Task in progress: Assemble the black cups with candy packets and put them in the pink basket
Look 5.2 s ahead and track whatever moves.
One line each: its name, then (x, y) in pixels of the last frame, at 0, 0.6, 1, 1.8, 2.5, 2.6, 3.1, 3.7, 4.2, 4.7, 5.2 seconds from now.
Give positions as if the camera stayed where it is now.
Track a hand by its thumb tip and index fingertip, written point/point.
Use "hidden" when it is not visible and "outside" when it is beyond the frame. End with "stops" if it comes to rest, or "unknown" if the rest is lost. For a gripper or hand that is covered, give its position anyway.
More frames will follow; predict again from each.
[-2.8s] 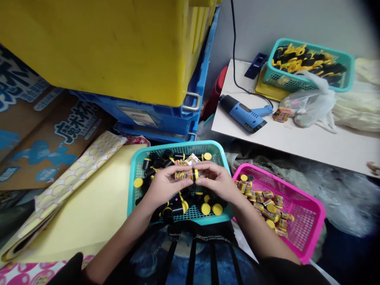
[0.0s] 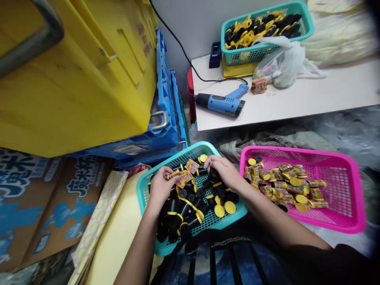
black cup with yellow lid: hidden hidden hidden (199, 180) (187, 173) (188, 175) (182, 183) (183, 188) (187, 191) hidden hidden
printed candy packet sleeve: (175, 175) (168, 181) (174, 178) (176, 179) (177, 182) (177, 183) (177, 187) (179, 190) (183, 193) hidden hidden
left hand: (179, 176)/(175, 172) (170, 179)/(170, 180) (173, 175)/(165, 164) (178, 179)/(171, 168) (174, 179)/(175, 175) (175, 180)/(176, 175) (185, 189)/(181, 175) (191, 192)/(185, 181) (196, 194)/(192, 182) (169, 171)/(167, 171) (162, 186)/(161, 183)
right hand: (207, 163)/(202, 169) (182, 171)/(190, 174) (184, 167)/(192, 172) (190, 161)/(193, 177) (190, 171)/(188, 166) (190, 174)/(187, 168) (186, 187)/(185, 175) (188, 184)/(178, 182) (192, 186)/(181, 177) (262, 173)/(270, 166) (198, 191)/(196, 191)

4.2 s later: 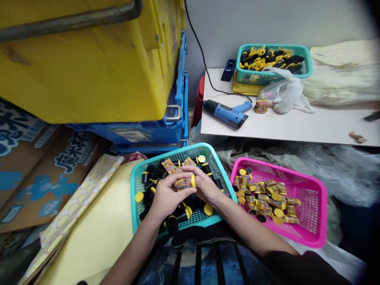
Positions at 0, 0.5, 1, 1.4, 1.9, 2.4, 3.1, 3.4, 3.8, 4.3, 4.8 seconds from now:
black cup with yellow lid: hidden hidden hidden hidden (190, 169) (188, 172) (184, 182) (187, 188) (191, 197) (192, 187) (196, 185)
printed candy packet sleeve: hidden hidden (161, 181) (161, 175) (170, 177) (178, 178) (180, 183) (182, 187) (188, 197) (188, 187) (194, 185)
left hand: (196, 186)/(193, 174) (168, 163)/(166, 163) (160, 175)/(159, 172) (160, 173)/(152, 161) (167, 173)/(169, 170) (175, 173)/(177, 171) (190, 188)/(186, 176) (190, 200)/(191, 189) (197, 209)/(198, 197) (199, 195)/(198, 181) (202, 193)/(199, 172)
right hand: (195, 176)/(182, 169) (253, 180)/(260, 176) (192, 186)/(190, 187) (198, 186)/(195, 182) (194, 169)/(190, 160) (189, 175)/(188, 167) (190, 175)/(177, 173) (196, 190)/(184, 176) (205, 199)/(190, 182) (200, 180)/(186, 174) (202, 192)/(195, 174)

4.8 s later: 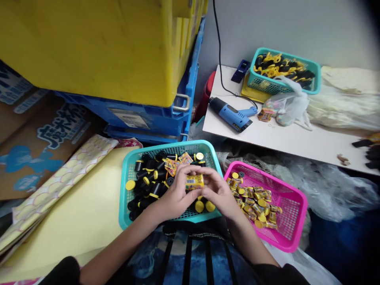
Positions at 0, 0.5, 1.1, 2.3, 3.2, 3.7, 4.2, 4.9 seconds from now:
black cup with yellow lid: hidden hidden hidden hidden (197, 164) (189, 169) (187, 171) hidden
printed candy packet sleeve: hidden hidden (174, 164) (173, 160) (177, 166) (185, 169) (183, 172) hidden
left hand: (201, 190)/(201, 169) (172, 161)/(167, 159) (166, 164)/(166, 166) (175, 158)/(172, 154) (175, 161)/(178, 160) (192, 176)/(189, 163) (191, 176)/(188, 166) (166, 162)/(165, 155)
right hand: (202, 190)/(196, 171) (238, 182)/(238, 174) (181, 167)/(177, 159) (199, 181)/(205, 176) (202, 162)/(200, 158) (194, 173)/(193, 164) (194, 166)/(183, 164) (234, 175)/(234, 170)

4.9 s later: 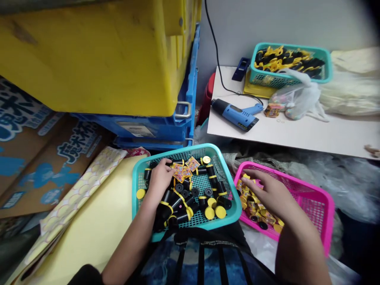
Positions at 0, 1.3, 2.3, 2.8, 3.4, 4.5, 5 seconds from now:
black cup with yellow lid: hidden hidden (198, 170) (191, 177) (200, 178) hidden hidden
printed candy packet sleeve: hidden (183, 166) (185, 175) (187, 177) (197, 178) hidden hidden
printed candy packet sleeve: hidden hidden hidden hidden hidden (188, 167) (178, 169)
left hand: (173, 169)/(171, 162) (182, 165)/(181, 163) (184, 173)/(188, 168) (195, 182)/(193, 170) (191, 177)/(187, 162) (185, 169)/(181, 163) (175, 168)/(175, 167)
right hand: (244, 178)/(243, 172) (206, 174)/(210, 171) (203, 172)/(200, 165) (200, 168)/(189, 165) (201, 185)/(200, 169) (196, 163)/(197, 171) (208, 179)/(205, 171)

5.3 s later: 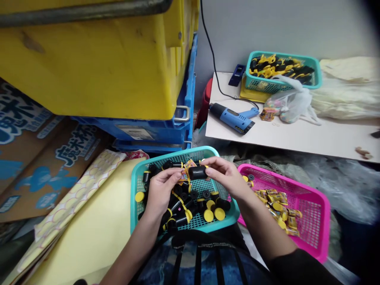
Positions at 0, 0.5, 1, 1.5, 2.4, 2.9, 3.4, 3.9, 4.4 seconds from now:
black cup with yellow lid: (198, 173) (190, 175) (189, 180) (188, 182) hidden hidden hidden hidden hidden
left hand: (180, 173)/(181, 171) (190, 182)/(188, 172) (195, 185)/(192, 175) (194, 187)/(189, 175) (178, 169)/(178, 170) (171, 171)/(169, 163) (179, 173)/(173, 164) (178, 171)/(174, 162) (176, 174)/(176, 173)
right hand: (204, 170)/(200, 166) (195, 180)/(194, 168) (196, 174)/(185, 170) (195, 176)/(184, 171) (254, 189)/(257, 182) (227, 170)/(224, 168) (184, 169)/(184, 169) (193, 200)/(192, 187) (202, 177)/(196, 166)

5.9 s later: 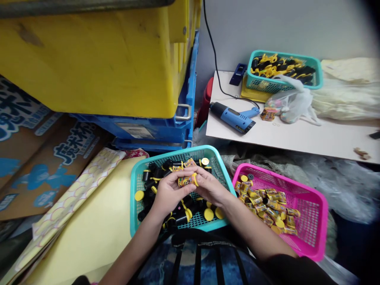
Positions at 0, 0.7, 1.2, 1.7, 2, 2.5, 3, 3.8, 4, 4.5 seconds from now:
black cup with yellow lid: hidden hidden hidden hidden hidden hidden (204, 168) (195, 171) (186, 176) (185, 181)
printed candy packet sleeve: hidden hidden (171, 171) (180, 171) (185, 171) (179, 171) (180, 172) (185, 174) (180, 178) (181, 182)
left hand: (195, 185)/(192, 175) (175, 167)/(173, 168) (166, 171)/(167, 163) (176, 172)/(174, 165) (184, 172)/(178, 159) (176, 168)/(176, 169) (176, 172)/(178, 172) (184, 177)/(185, 168) (189, 183)/(188, 169) (193, 186)/(189, 175)
right hand: (195, 178)/(184, 172) (269, 189)/(272, 183) (230, 172)/(226, 168) (182, 171)/(182, 175) (192, 164)/(192, 179) (196, 209)/(196, 196) (205, 170)/(203, 161) (197, 174)/(196, 165) (191, 180)/(191, 170) (193, 176)/(185, 172)

